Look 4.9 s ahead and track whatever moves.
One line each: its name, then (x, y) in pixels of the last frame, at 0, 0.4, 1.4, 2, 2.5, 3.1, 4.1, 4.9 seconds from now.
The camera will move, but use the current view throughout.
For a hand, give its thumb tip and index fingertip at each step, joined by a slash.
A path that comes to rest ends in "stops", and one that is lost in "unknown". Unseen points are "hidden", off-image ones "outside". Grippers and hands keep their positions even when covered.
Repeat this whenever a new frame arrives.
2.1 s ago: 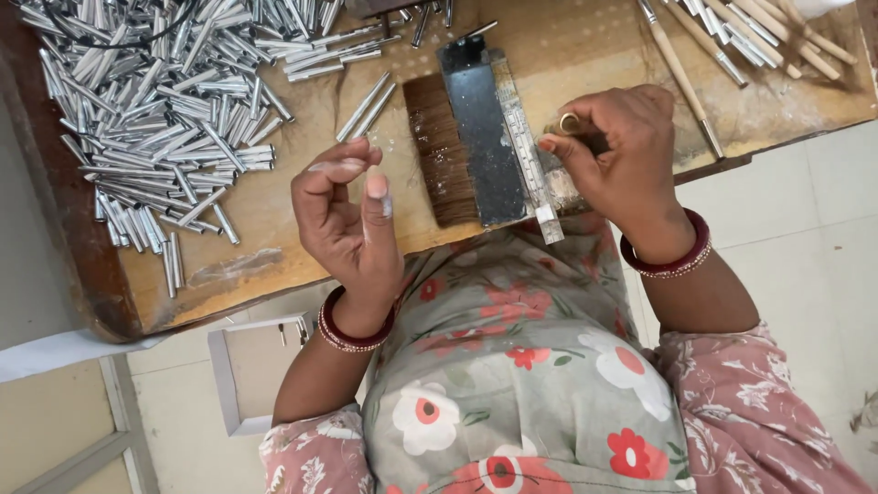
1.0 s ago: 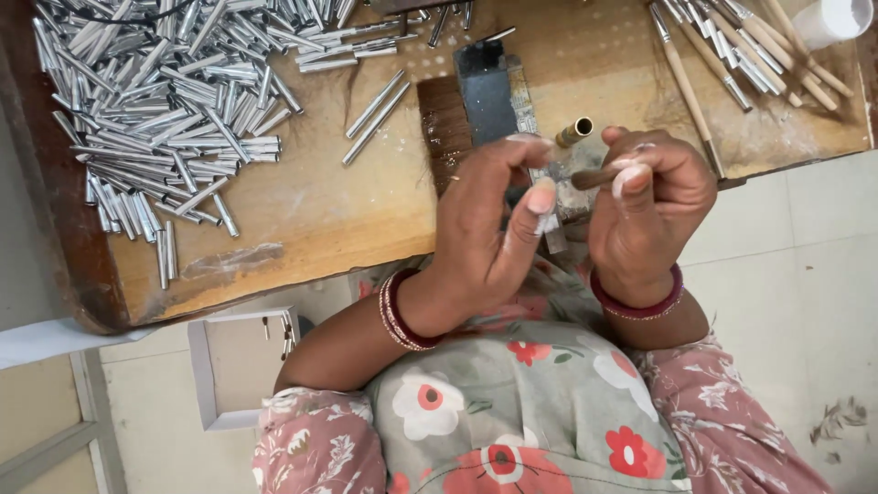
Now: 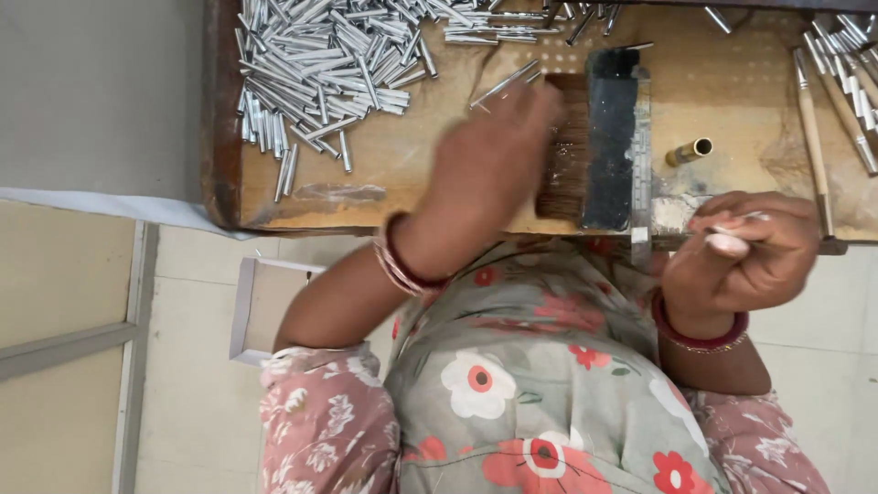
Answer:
wooden stick with metal ends: (814, 143) (814, 143) (814, 143) (814, 143) (814, 143) (725, 174) (768, 124) (768, 124)
silver metal ferrule: hidden hidden (631, 242) (620, 238) (632, 257) (538, 179) (593, 220) (610, 259)
left hand: (530, 141)/(539, 122) (404, 56)/(399, 32) (600, 240)/(619, 225) (582, 238)/(599, 227) (595, 253)/(616, 241) (538, 191)/(536, 180) (604, 235)/(591, 226) (591, 232)/(591, 234)
right hand: (722, 220)/(732, 218) (725, 212)/(736, 201) (646, 242)/(663, 238) (647, 253)/(664, 225) (638, 285)/(651, 229) (725, 195)/(740, 191) (670, 218)/(694, 194) (609, 276)/(628, 259)

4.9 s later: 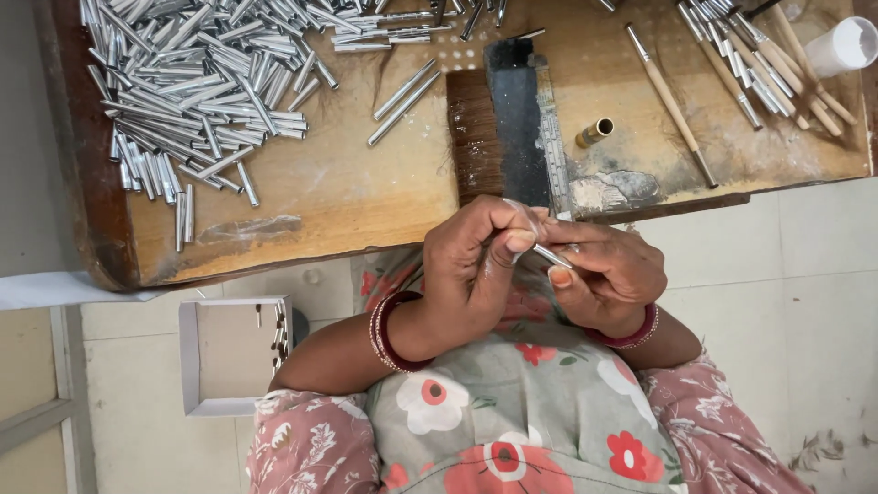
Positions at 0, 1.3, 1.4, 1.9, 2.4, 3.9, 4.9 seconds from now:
steel ruler: (551, 144) (551, 144) (571, 154) (571, 152) (568, 131) stops
silver metal ferrule: (549, 255) (642, 240) (632, 245) (610, 257) (567, 252) hidden hidden
tuft of brown bristles: hidden (633, 214) (622, 222) (597, 235) (564, 242) hidden hidden
left hand: (524, 234)/(527, 234) (533, 288)/(532, 265) (527, 274)/(528, 262) (542, 270)/(541, 259) (565, 262)/(561, 258) (441, 201)/(429, 155) (473, 199)/(471, 186)
right hand: (552, 271)/(568, 251) (640, 251)/(656, 238) (635, 255)/(644, 246) (619, 264)/(615, 253) (572, 281)/(572, 274) (493, 201)/(497, 196) (524, 166)/(539, 171)

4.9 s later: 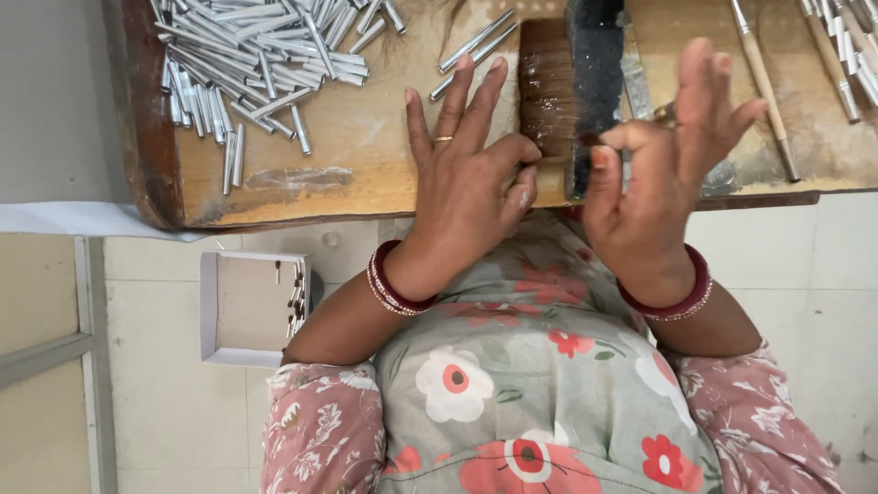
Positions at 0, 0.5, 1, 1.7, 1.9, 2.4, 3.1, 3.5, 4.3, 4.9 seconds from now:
small brass tube: (665, 113) (665, 113) (665, 113) (665, 113) (665, 113) (699, 108) (698, 105) (695, 104) (698, 97) (698, 97)
tuft of brown bristles: (590, 140) (628, 199) (733, 109) (727, 92) (725, 87) (727, 101) (722, 102) (715, 99) (750, 122) (726, 196)
left hand: (528, 175)/(528, 161) (615, 202)/(605, 207) (641, 219)/(650, 145) (660, 126)/(739, 20) (648, 143)/outside (541, 142)/(523, 154) (512, 126)/(495, 114) (513, 129)/(495, 114) (632, 167)/(616, 137) (662, 184)/(651, 191)
right hand: (591, 145)/(603, 152) (611, 217)/(633, 198) (750, 111)/(745, 114) (679, 140)/(739, 68) (652, 175)/(735, 69) (658, 115)/(699, 99) (660, 116)/(691, 109) (654, 114)/(687, 112) (752, 118)/(740, 122) (678, 215)/(687, 175)

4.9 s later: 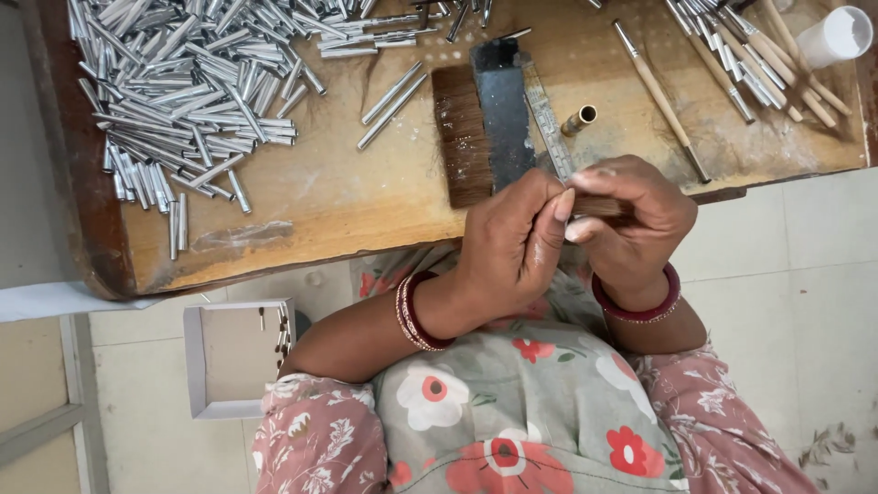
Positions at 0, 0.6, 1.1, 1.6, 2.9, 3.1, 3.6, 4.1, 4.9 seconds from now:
wooden stick with metal ends: (661, 102) (661, 102) (661, 102) (661, 102) (661, 102) (661, 102) (590, 207) (563, 213) (656, 91)
silver metal ferrule: hidden hidden (511, 167) (562, 222) (559, 236) (544, 231) (455, 162) (475, 175) (549, 250)
tuft of brown bristles: (601, 206) (593, 201) (587, 197) (579, 223) hidden hidden hidden (437, 165) hidden
left hand: (565, 198)/(562, 205) (322, 92)/(323, 72) (483, 172)/(489, 143) (530, 228)/(545, 206) (536, 248)/(546, 232) (540, 245)/(537, 224) (454, 176)/(451, 167) (478, 188)/(473, 182) (521, 240)/(526, 233)
right hand: (587, 224)/(596, 186) (660, 207)/(671, 186) (613, 192)/(614, 184) (601, 219)/(598, 216) (574, 287)/(578, 213) (565, 241)/(570, 225) (591, 200)/(614, 189) (566, 209)/(587, 202) (554, 258)/(567, 238)

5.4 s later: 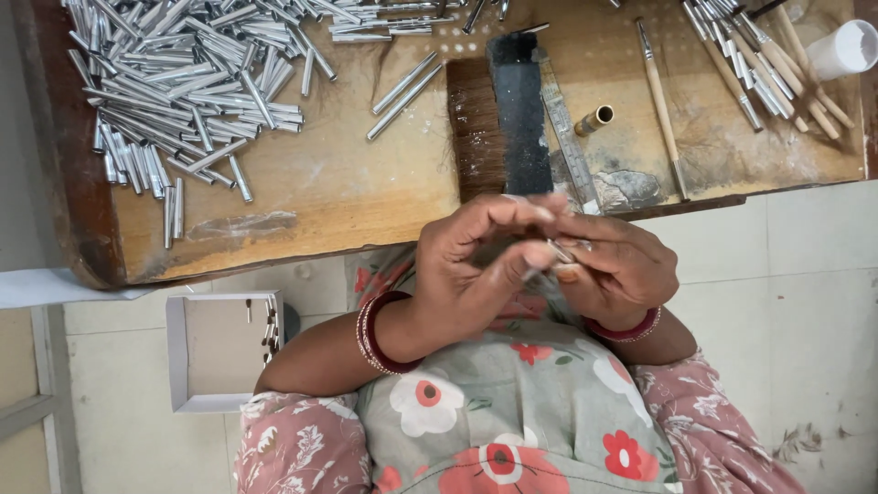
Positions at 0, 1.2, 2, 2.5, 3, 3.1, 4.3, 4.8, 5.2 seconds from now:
silver metal ferrule: (560, 254) (609, 254) hidden hidden hidden hidden hidden hidden hidden
tuft of brown bristles: hidden hidden hidden hidden hidden hidden hidden (505, 178) (533, 164)
left hand: (533, 238)/(536, 233) (541, 288)/(541, 270) unknown
right hand: (553, 264)/(571, 249) (618, 265)/(616, 255) (761, 3)/outside (774, 147)/(813, 110) (563, 209)/(585, 184) (560, 224)/(580, 175) (490, 182)/(505, 181) (528, 189)/(543, 178) (532, 217)/(561, 215)

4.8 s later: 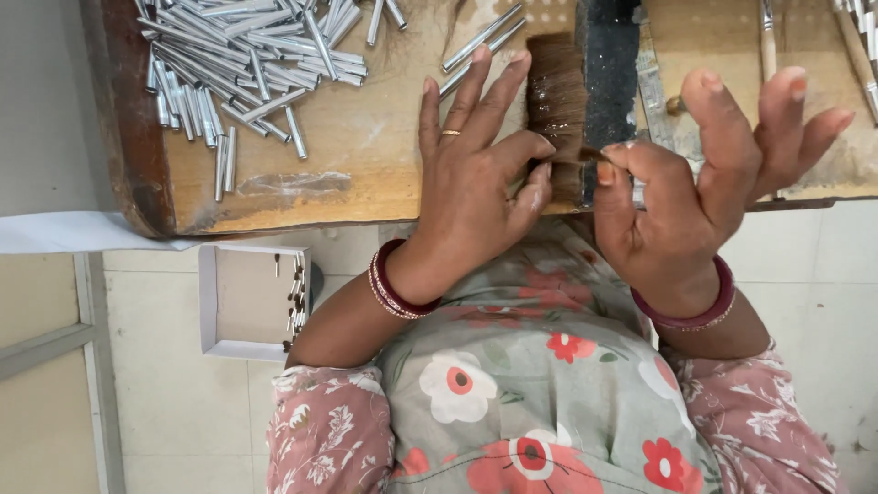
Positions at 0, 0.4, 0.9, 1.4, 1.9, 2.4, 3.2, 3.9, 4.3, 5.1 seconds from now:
small brass tube: (676, 106) (676, 106) (676, 106) (676, 106) (676, 106) (693, 110) (706, 93) stops
tuft of brown bristles: (583, 154) (617, 141) (666, 122) (718, 102) (725, 90) (699, 108) (711, 90) (711, 82) (748, 141) (694, 201)
left hand: (546, 173)/(542, 150) (609, 204)/(593, 205) (595, 222)/(591, 217) (684, 126)/(763, 2) (680, 109)/outside (538, 160)/(501, 166) (505, 141)/(482, 115) (514, 141)/(493, 118) (635, 163)/(628, 118) (682, 194)/(674, 198)
right hand: (609, 169)/(624, 158) (613, 200)/(643, 201) (742, 174)/(740, 172) (737, 88)/(737, 102) (676, 164)/(766, 59) (660, 112)/(699, 101) (671, 103)/(702, 95) (714, 75)/(730, 78) (791, 139)/(774, 131) (675, 203)/(691, 189)

